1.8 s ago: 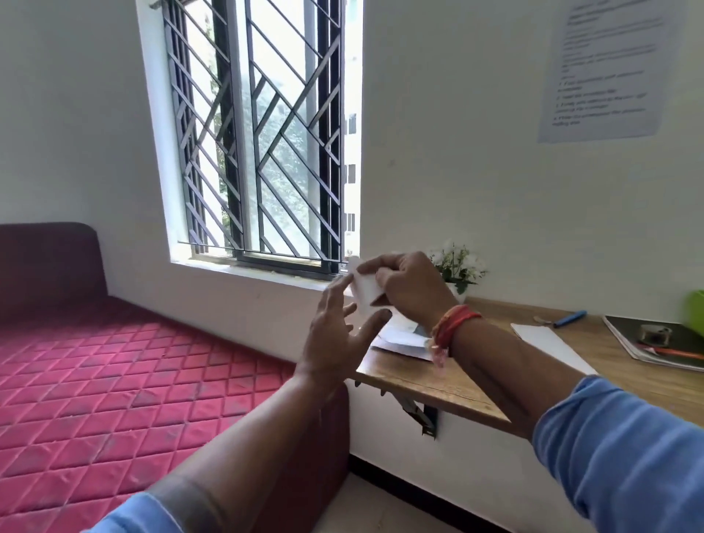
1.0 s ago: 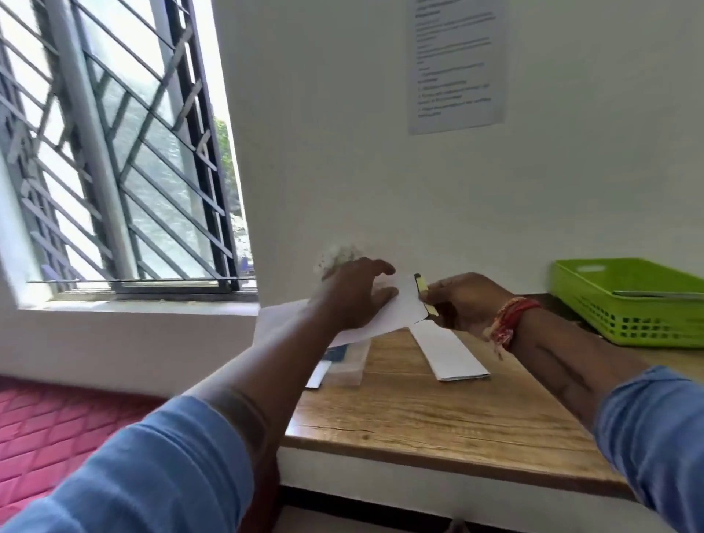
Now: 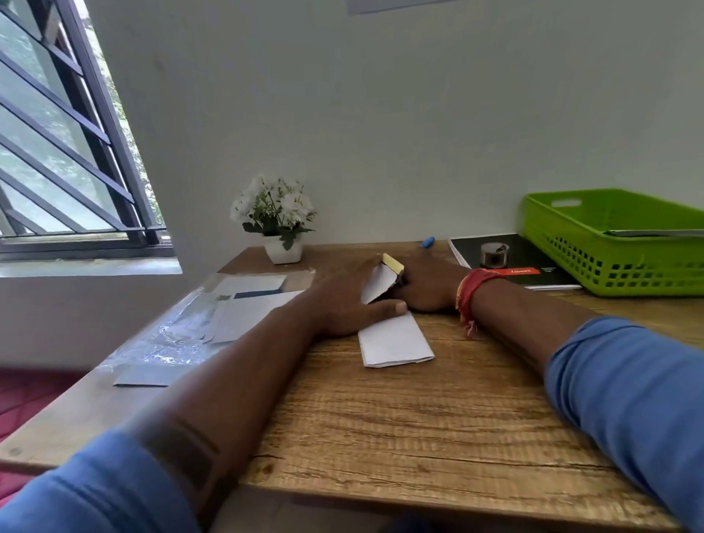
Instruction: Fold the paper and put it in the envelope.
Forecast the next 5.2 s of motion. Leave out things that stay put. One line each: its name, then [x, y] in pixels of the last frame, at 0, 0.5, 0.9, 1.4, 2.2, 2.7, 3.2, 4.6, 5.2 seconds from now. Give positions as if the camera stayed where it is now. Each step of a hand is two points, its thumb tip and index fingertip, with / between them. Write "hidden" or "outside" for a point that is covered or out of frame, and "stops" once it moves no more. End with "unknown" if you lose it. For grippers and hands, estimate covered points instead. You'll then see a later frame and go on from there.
folded white paper: [393, 334] [429, 286] [433, 281] [456, 244] [443, 256] [439, 258] [419, 263] [412, 284] hidden
left hand: [405, 302]/[385, 264] [403, 304]/[400, 270] [407, 307]/[402, 288] [406, 305]/[403, 278] [407, 308]/[394, 283] [408, 308]/[392, 280] [410, 307]/[396, 261] [411, 308]/[398, 256] [419, 306]/[406, 249]
right hand: [384, 284]/[391, 295] [449, 228]/[449, 210] [438, 258]/[433, 218] [458, 231]/[460, 220] [444, 245]/[453, 226] [444, 247]/[451, 225] [401, 280]/[409, 263] [413, 278]/[410, 284] [429, 263]/[425, 275]

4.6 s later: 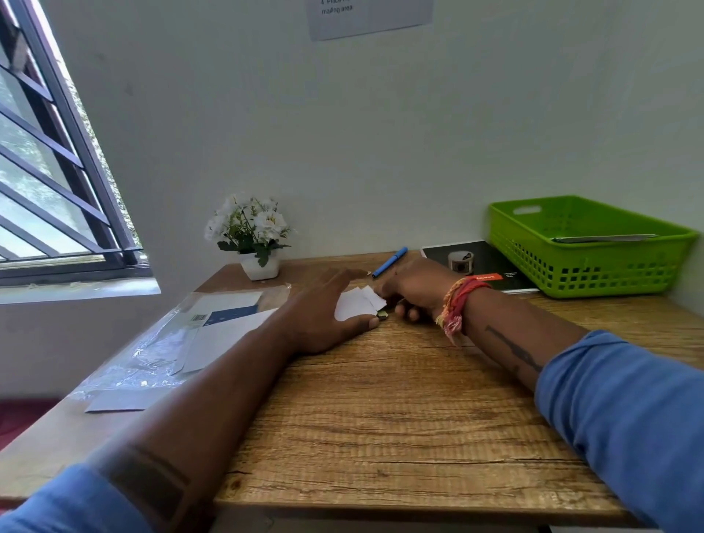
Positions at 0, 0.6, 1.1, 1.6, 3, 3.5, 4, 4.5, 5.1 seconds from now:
white envelope: [240, 330] [242, 330] [246, 331] [247, 330] [249, 331] [248, 332] [258, 331] [274, 322] [287, 271]
left hand: [380, 319]/[367, 269] [387, 317]/[374, 262] [372, 302]/[373, 289] [354, 304]/[374, 301] [351, 304]/[375, 295] [350, 305]/[375, 297] [379, 298]/[364, 294] [372, 279]/[362, 281] [370, 233]/[359, 226]
right hand: [382, 289]/[380, 295] [397, 275]/[394, 286] [389, 288]/[389, 299] [374, 289]/[379, 297] [374, 314]/[390, 310] [375, 299]/[398, 310] [376, 322]/[393, 318] [379, 320]/[390, 312] [374, 235]/[368, 229]

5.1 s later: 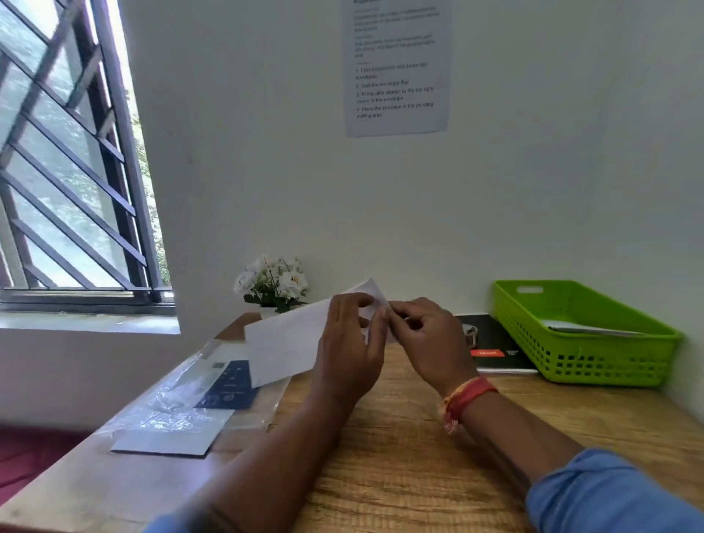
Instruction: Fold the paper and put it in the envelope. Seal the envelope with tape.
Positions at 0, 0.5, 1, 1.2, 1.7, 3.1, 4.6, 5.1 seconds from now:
white envelope: [308, 335] [336, 322] [336, 305] [342, 333] [337, 376] [383, 376] stops
small brown tape roll: [470, 335] [470, 335] [470, 335] [470, 335] [470, 335] [470, 335] [404, 330] [407, 325]
left hand: [384, 309]/[374, 300] [322, 301]/[333, 298] [298, 304]/[313, 299] [313, 330]/[315, 333] [300, 344]/[289, 339] [368, 371]/[361, 351] [399, 330]/[396, 316] [399, 323]/[397, 316]
right hand: [387, 310]/[382, 304] [377, 343]/[367, 293] [348, 366]/[365, 291] [395, 353]/[367, 312] [362, 386]/[358, 358] [406, 356]/[410, 355] [404, 339]/[396, 333] [407, 336]/[399, 331]

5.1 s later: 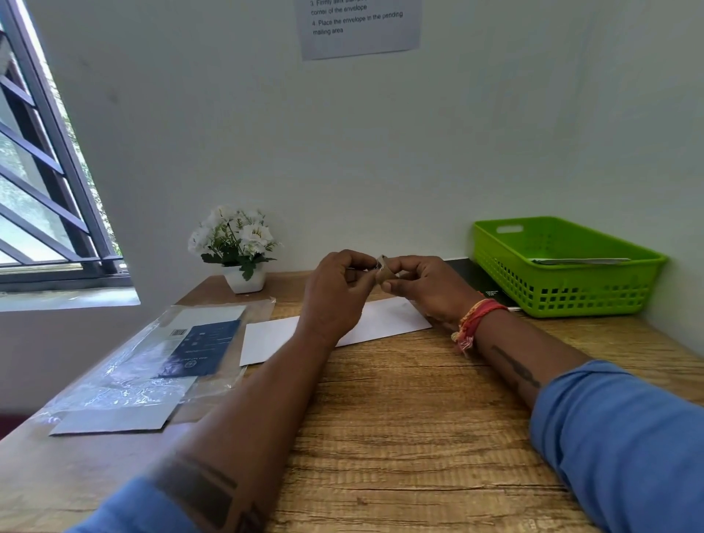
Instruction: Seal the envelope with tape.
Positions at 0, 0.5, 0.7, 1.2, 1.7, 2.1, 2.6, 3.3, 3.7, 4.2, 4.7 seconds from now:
small brown tape roll: [383, 270] [379, 270] [378, 268] [376, 264] [379, 269] [376, 265] [379, 259] [372, 255] [373, 258] [379, 266] [379, 270]
left hand: [375, 269]/[372, 262] [375, 272]/[362, 251] [375, 274]/[367, 248] [375, 267]/[368, 244] [364, 261]/[367, 252] [378, 279]/[369, 250] [356, 262]/[358, 244] [371, 268]/[357, 234] [375, 264]/[373, 246] [371, 277]/[374, 269] [373, 277]/[381, 263]

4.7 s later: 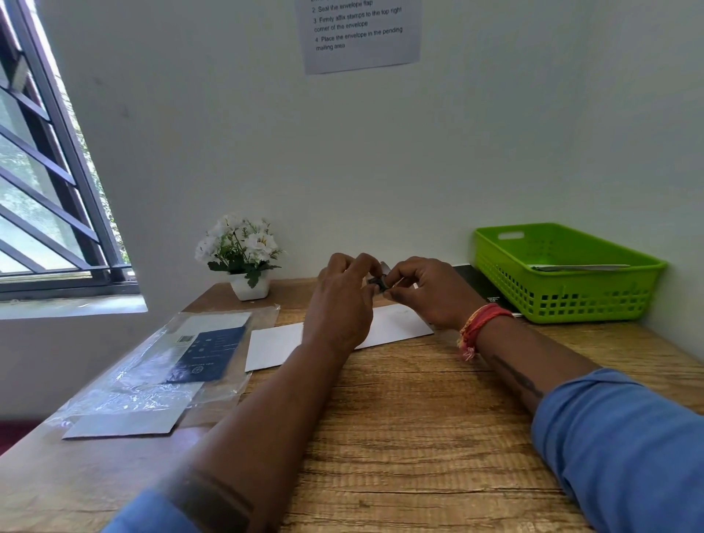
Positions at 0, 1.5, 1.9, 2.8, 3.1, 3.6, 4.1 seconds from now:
small brown tape roll: [381, 277] [381, 274] [382, 274] [375, 270] [376, 271] [377, 258] [380, 252]
left hand: [375, 284]/[383, 270] [371, 273]/[370, 271] [375, 276]/[374, 272] [368, 273]/[364, 260] [368, 273]/[365, 260] [366, 261]/[362, 262] [370, 260]/[364, 257]
right hand: [387, 293]/[383, 287] [386, 289]/[384, 283] [386, 289]/[384, 284] [385, 265]/[380, 276] [385, 264]/[382, 279] [383, 258]/[376, 268] [384, 255]/[377, 260]

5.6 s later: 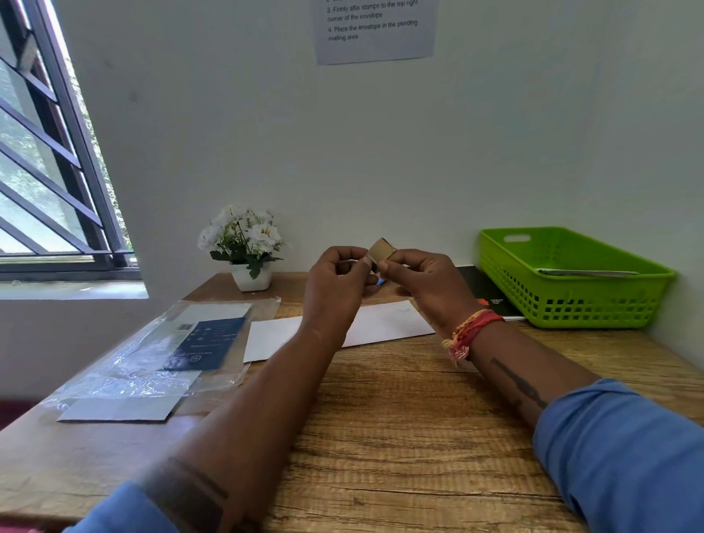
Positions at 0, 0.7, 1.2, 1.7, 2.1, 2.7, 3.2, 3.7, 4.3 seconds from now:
right hand: [382, 258]/[378, 266] [381, 267]/[374, 272] [381, 267]/[373, 269] [381, 263]/[375, 265] [381, 263]/[375, 266] [373, 267]/[366, 265] [381, 259]/[374, 260] [382, 253]/[374, 259] [386, 250]/[379, 250]

